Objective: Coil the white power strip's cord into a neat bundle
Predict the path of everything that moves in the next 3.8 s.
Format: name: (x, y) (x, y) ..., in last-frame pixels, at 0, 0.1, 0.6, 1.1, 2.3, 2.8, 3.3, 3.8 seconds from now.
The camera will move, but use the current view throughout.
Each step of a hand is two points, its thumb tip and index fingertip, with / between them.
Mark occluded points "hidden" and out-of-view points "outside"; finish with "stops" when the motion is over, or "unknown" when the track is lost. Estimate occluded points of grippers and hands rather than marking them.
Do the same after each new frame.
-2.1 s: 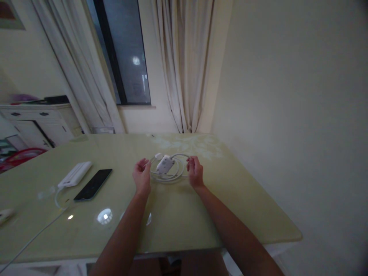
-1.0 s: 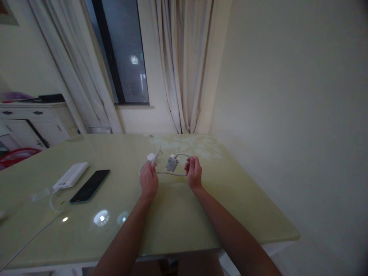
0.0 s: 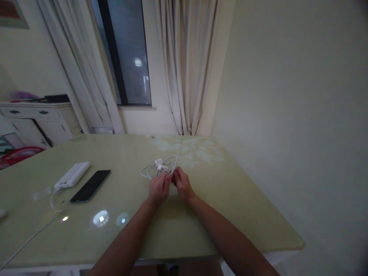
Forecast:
white power strip with cord: (167, 168) (166, 168) (168, 168) (170, 172) (172, 171) (188, 163) (193, 161) (207, 159)
left hand: (169, 176)/(172, 180) (169, 175)/(172, 182) (173, 173)/(174, 174) (172, 172)/(170, 171) (155, 167)/(151, 162) (167, 172)/(162, 171) (148, 162)/(145, 162) (141, 164)/(134, 163)
right hand: (174, 172)/(171, 177) (178, 169)/(172, 177) (176, 170)/(173, 172) (175, 171)/(174, 174) (189, 159)/(184, 162) (206, 154)/(199, 153) (218, 162)/(213, 162) (226, 161)/(222, 161)

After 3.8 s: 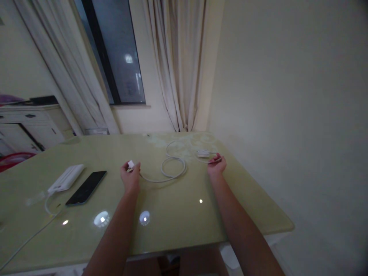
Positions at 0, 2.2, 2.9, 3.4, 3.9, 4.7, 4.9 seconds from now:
white power strip with cord: (203, 154) hidden hidden outside (184, 142) (174, 171) (174, 170)

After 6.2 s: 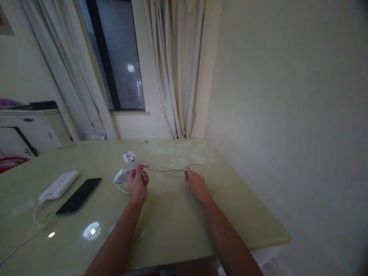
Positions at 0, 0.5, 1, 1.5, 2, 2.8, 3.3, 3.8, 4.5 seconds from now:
white power strip with cord: (122, 176) (145, 171) (156, 168) (160, 170) (165, 169) (144, 174) (145, 170) (136, 176) (139, 174)
left hand: (141, 163)/(143, 168) (168, 173)/(168, 176) (178, 183)/(175, 184) (182, 193)/(180, 187) (178, 196)/(180, 191) (172, 180)/(172, 177) (176, 181)/(171, 179) (168, 175)/(163, 175) (161, 170)/(160, 170)
right hand: (187, 175)/(185, 174) (202, 170)/(199, 168) (172, 176)/(172, 179) (191, 164)/(188, 171) (181, 170)/(180, 177) (180, 170)/(181, 176) (175, 177)/(175, 170) (181, 177)/(174, 170) (179, 174)/(179, 174)

